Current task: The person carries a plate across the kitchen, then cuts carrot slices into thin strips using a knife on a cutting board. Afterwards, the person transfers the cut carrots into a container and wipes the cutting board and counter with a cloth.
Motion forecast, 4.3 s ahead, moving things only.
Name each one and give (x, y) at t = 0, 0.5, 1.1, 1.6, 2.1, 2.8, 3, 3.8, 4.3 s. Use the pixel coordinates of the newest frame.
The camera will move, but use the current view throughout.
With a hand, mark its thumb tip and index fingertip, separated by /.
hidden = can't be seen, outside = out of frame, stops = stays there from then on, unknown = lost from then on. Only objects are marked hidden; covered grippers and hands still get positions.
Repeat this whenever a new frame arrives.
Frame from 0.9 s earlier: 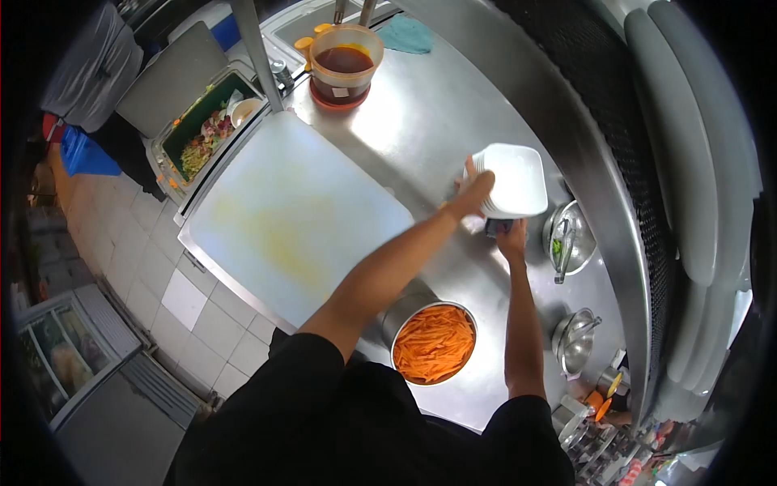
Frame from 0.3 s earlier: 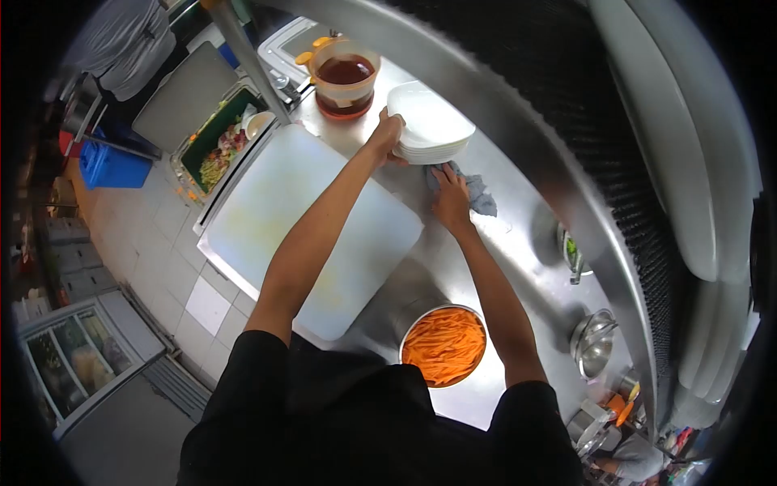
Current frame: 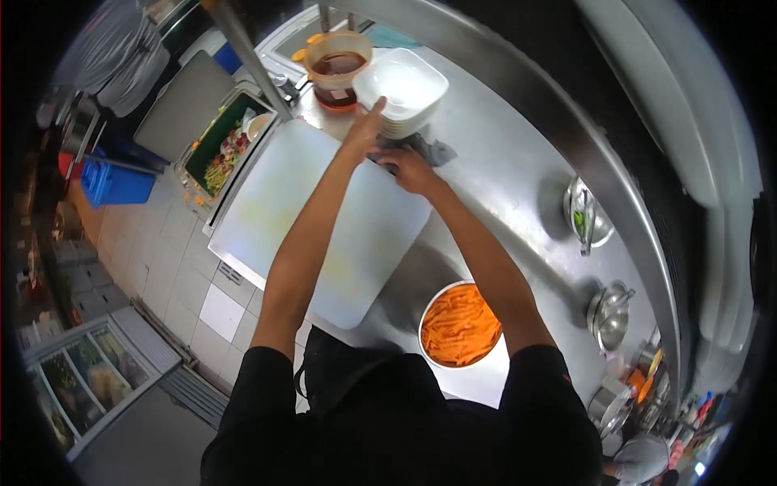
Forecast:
stack of white square bowls: (402, 92) (406, 109) stops
grey cloth: (419, 152) (505, 200) (521, 206) (479, 202) (396, 339) (476, 226) (455, 292) (403, 330) (450, 371)
steel pot of carrot strips: (460, 324) (460, 324) (457, 322) (425, 345) (252, 409) (244, 402) (250, 404) (255, 412) (255, 390)
left hand: (385, 97)/(360, 98) (423, 309)/(414, 284) (424, 320)/(423, 308) (390, 364)/(391, 355) (250, 433)/(246, 426) (240, 422)/(234, 418) (247, 427)/(241, 420) (252, 428)/(248, 428) (240, 406)/(236, 404)
right hand: (398, 167)/(383, 158) (518, 202)/(507, 192) (507, 204)/(528, 186) (460, 215)/(462, 194) (412, 338)/(409, 320) (464, 228)/(474, 207) (430, 285)/(440, 272) (408, 331)/(409, 322) (453, 381)/(458, 373)

